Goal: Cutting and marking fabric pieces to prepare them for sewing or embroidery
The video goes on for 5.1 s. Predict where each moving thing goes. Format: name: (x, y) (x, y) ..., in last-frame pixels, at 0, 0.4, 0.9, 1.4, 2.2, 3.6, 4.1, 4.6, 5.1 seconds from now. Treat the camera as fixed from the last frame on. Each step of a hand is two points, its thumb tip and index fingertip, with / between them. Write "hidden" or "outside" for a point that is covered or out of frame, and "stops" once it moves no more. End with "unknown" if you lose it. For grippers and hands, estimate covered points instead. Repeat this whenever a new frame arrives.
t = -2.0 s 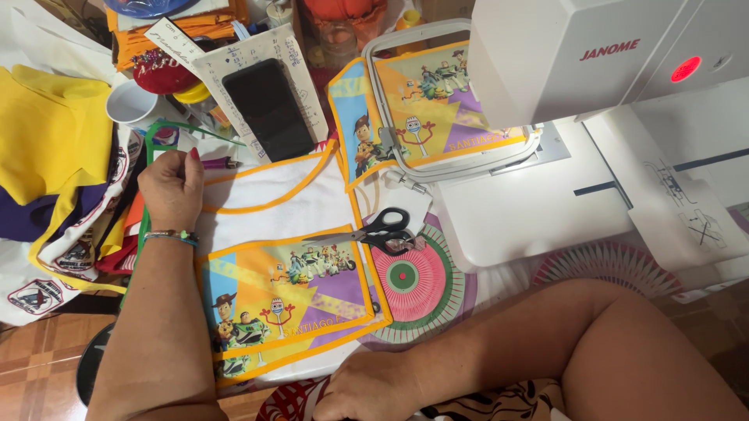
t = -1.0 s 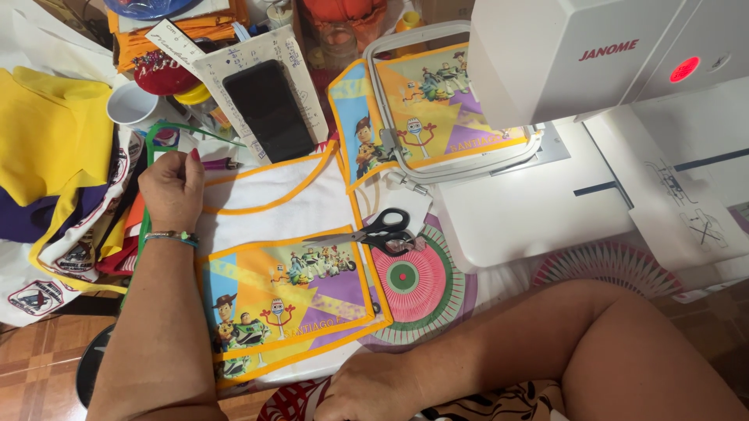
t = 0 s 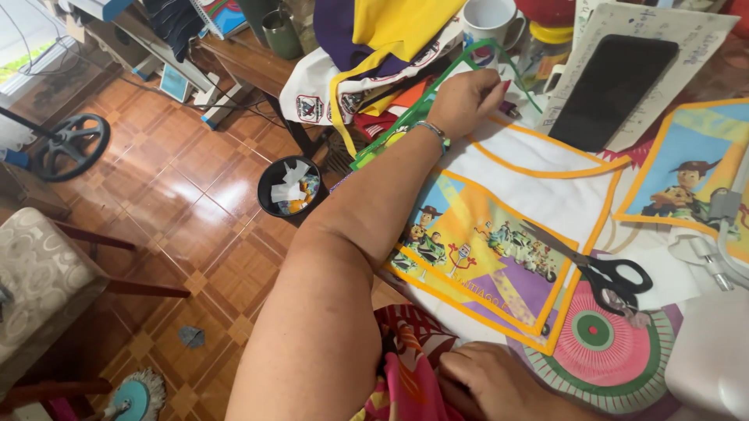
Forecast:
right hand: (442, 405)/(463, 383) (449, 386)/(463, 384) (442, 387)/(455, 382) (448, 374)/(452, 376) (442, 373)/(450, 374) (437, 374)/(447, 373) stops

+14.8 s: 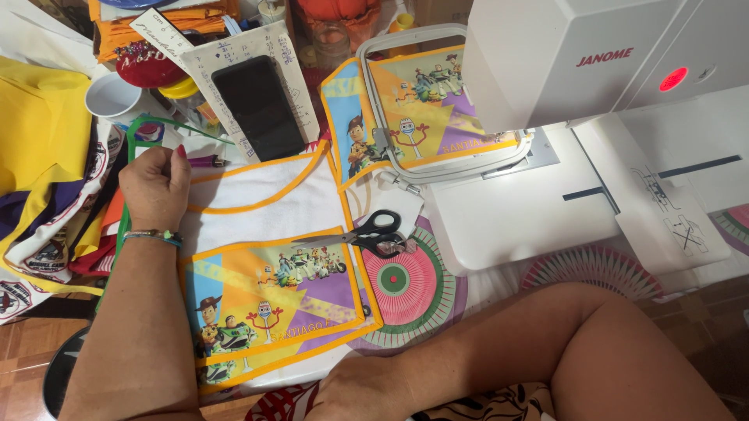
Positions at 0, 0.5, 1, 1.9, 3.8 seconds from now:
right hand: outside outside outside (719, 85)/(748, 117) unknown

